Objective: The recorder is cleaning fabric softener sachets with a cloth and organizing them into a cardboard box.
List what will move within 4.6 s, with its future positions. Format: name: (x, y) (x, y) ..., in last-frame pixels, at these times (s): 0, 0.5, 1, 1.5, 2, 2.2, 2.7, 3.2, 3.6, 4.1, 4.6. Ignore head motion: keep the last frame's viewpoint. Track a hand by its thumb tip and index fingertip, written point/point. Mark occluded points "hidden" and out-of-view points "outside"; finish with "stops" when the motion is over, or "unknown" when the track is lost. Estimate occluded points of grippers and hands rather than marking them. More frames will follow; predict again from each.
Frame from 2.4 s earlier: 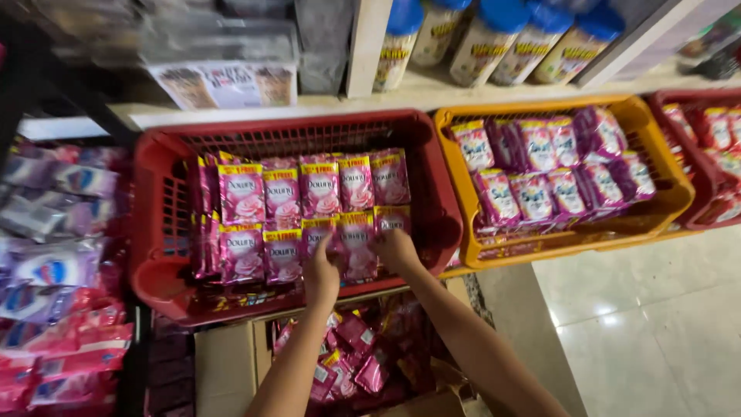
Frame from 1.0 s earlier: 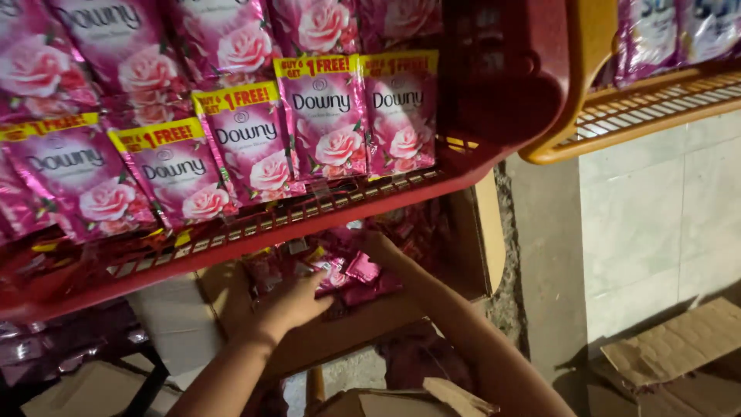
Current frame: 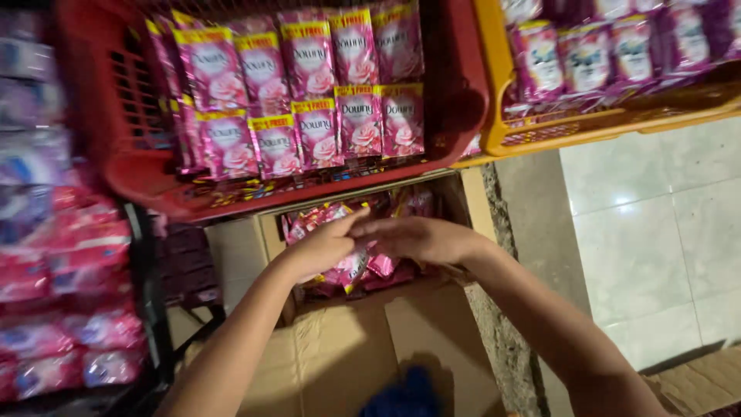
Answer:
pink Downy sachet pack: (345, 257) (268, 393) (238, 406) outside outside outside outside outside outside outside outside
blue cloth: (403, 396) outside outside outside outside outside outside outside outside outside outside
left hand: (347, 253)/(368, 211) outside/(225, 324) outside/(221, 382) outside outside outside outside/(306, 386) outside/(310, 396) outside outside outside
right hand: (381, 247)/(360, 238) outside outside outside outside outside outside outside outside outside outside

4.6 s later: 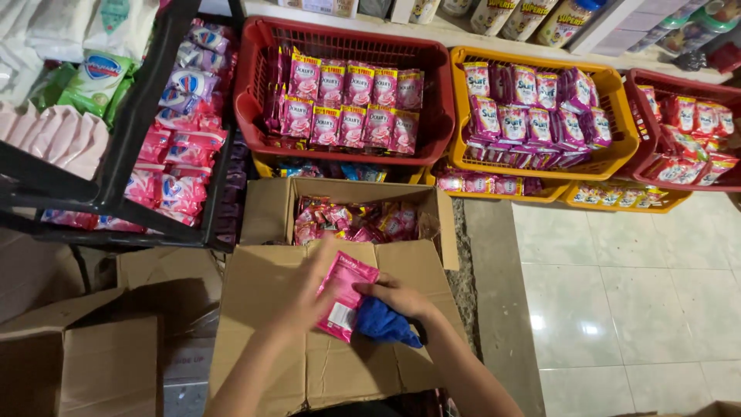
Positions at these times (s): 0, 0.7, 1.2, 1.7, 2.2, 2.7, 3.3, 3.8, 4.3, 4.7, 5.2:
pink Downy sachet pack: (345, 297) (330, 294) (330, 280) (331, 279) (319, 303) (324, 299) (323, 291) (326, 298) (332, 278) (325, 294) (323, 273)
blue cloth: (383, 321) (318, 298) (313, 302) (309, 300) (316, 289) (331, 272) (342, 276) (325, 280) (317, 296) (334, 270) (322, 300)
left hand: (344, 278)/(335, 235) (279, 274)/(325, 272) (281, 277)/(328, 272) (277, 278)/(323, 272) (278, 277)/(326, 275) (274, 278)/(332, 273) (274, 274)/(327, 264) (281, 272)/(327, 267) (277, 269)/(324, 266) (277, 272)/(331, 267) (276, 272)/(319, 268)
right hand: (362, 293)/(353, 290) (291, 336)/(298, 302) (291, 330)/(297, 307) (290, 327)/(292, 304) (303, 297)/(308, 284) (323, 257)/(332, 250) (333, 261)/(340, 252) (315, 270)/(319, 258) (304, 310)/(308, 298) (328, 251)/(337, 246) (306, 303)/(309, 289)

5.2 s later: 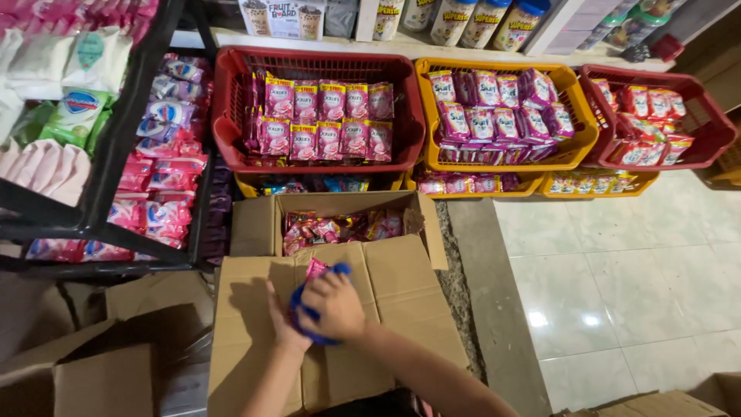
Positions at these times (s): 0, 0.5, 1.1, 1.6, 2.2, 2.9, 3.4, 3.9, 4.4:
pink Downy sachet pack: (316, 284) (298, 287) (305, 240) (309, 158) (286, 132) (292, 127) (284, 125) stops
blue cloth: (315, 307) (363, 283) hidden hidden hidden hidden hidden hidden hidden
left hand: (269, 286)/(311, 279) (246, 288)/(288, 271) (282, 218)/(311, 207) (293, 180)/(284, 157) (285, 158)/(279, 126) (318, 169)/(310, 145) (333, 177)/(326, 162) (351, 180)/(346, 165) (350, 176)/(348, 156)
right hand: (300, 311)/(302, 297) (352, 251)/(362, 249) (335, 235)/(328, 235) (310, 157)/(302, 153) (289, 144)/(296, 144) (363, 167)/(365, 135) (374, 166)/(360, 140) (367, 154)/(360, 133) (390, 159)/(390, 130)

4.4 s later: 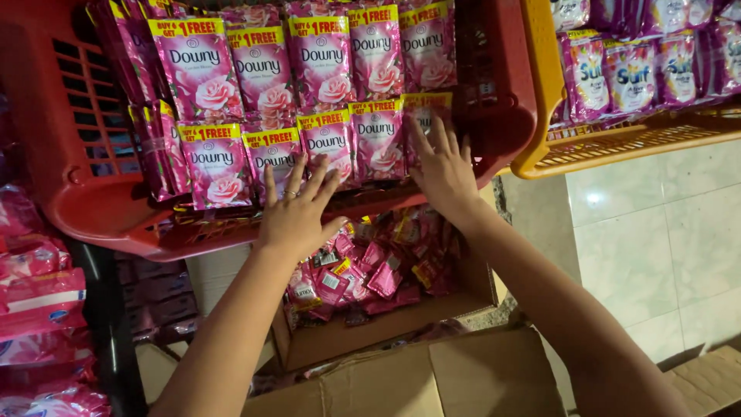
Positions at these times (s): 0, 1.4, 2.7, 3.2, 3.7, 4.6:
red Downy sachet pack: hidden hidden (420, 299) (266, 353) outside hidden
left hand: (343, 220)/(337, 174) (429, 223)/(438, 172) (451, 341)/(428, 274) (251, 372)/(259, 342) outside outside
right hand: (412, 174)/(415, 120) (414, 264)/(413, 258) (450, 280)/(444, 270) (332, 368)/(340, 338) outside outside

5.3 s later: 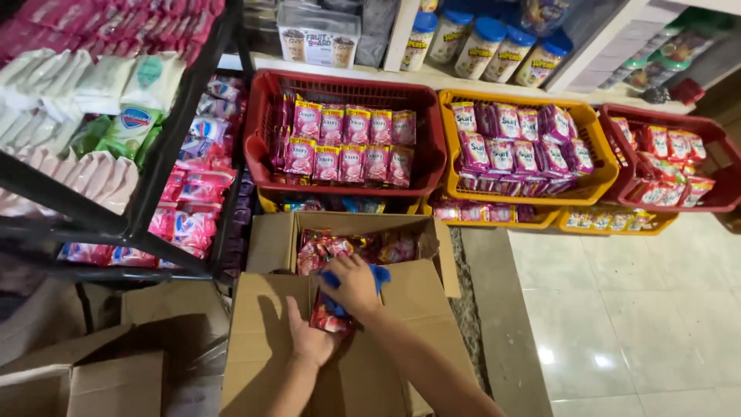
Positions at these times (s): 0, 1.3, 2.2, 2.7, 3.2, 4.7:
blue cloth: (352, 284) (337, 314) (383, 321) (340, 305) (314, 325) (320, 321)
red Downy sachet pack: (331, 312) (328, 290) (338, 308) (311, 305) (317, 298) (306, 299)
left hand: (288, 297)/(341, 289) (283, 294)/(325, 289) (298, 285)/(316, 256) (272, 294)/(314, 281) (271, 301)/(309, 302) (260, 299)/(301, 293)
right hand: (320, 278)/(328, 270) (308, 326)/(308, 315) (358, 296)/(349, 296) (350, 287)/(346, 267) (287, 337)/(289, 319) (296, 338)/(294, 321)

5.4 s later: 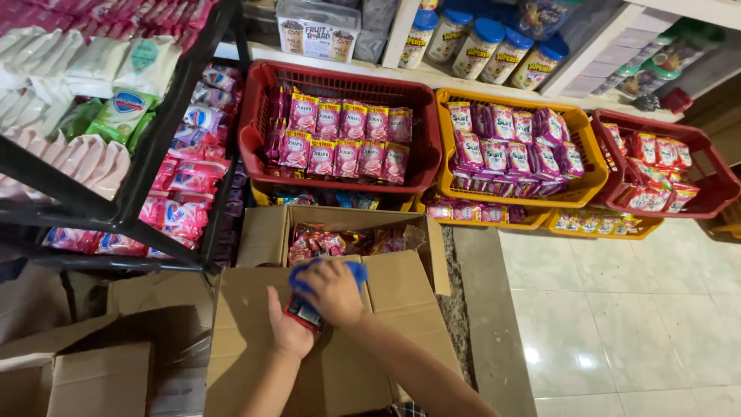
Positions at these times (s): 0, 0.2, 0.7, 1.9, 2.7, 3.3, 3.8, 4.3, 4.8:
blue cloth: (324, 276) (336, 275) (341, 275) (344, 286) (317, 306) (351, 305) (360, 311) (321, 288) (334, 279)
red Downy sachet pack: (306, 306) (309, 303) (311, 303) (311, 303) (311, 287) (312, 285) (301, 311) stops
left hand: (270, 289)/(306, 283) (271, 286)/(317, 280) (274, 287)/(316, 280) (270, 284)/(319, 276) (267, 289)/(308, 287) (291, 301)/(274, 282) (268, 288)/(310, 269) (269, 290)/(303, 290) (265, 294)/(310, 286)
right hand: (299, 289)/(298, 274) (311, 273)/(316, 260) (316, 268)/(320, 254) (320, 287)/(322, 275) (296, 313)/(292, 300) (327, 289)/(335, 250) (334, 309)/(322, 293) (298, 301)/(300, 288) (306, 279)/(319, 274)

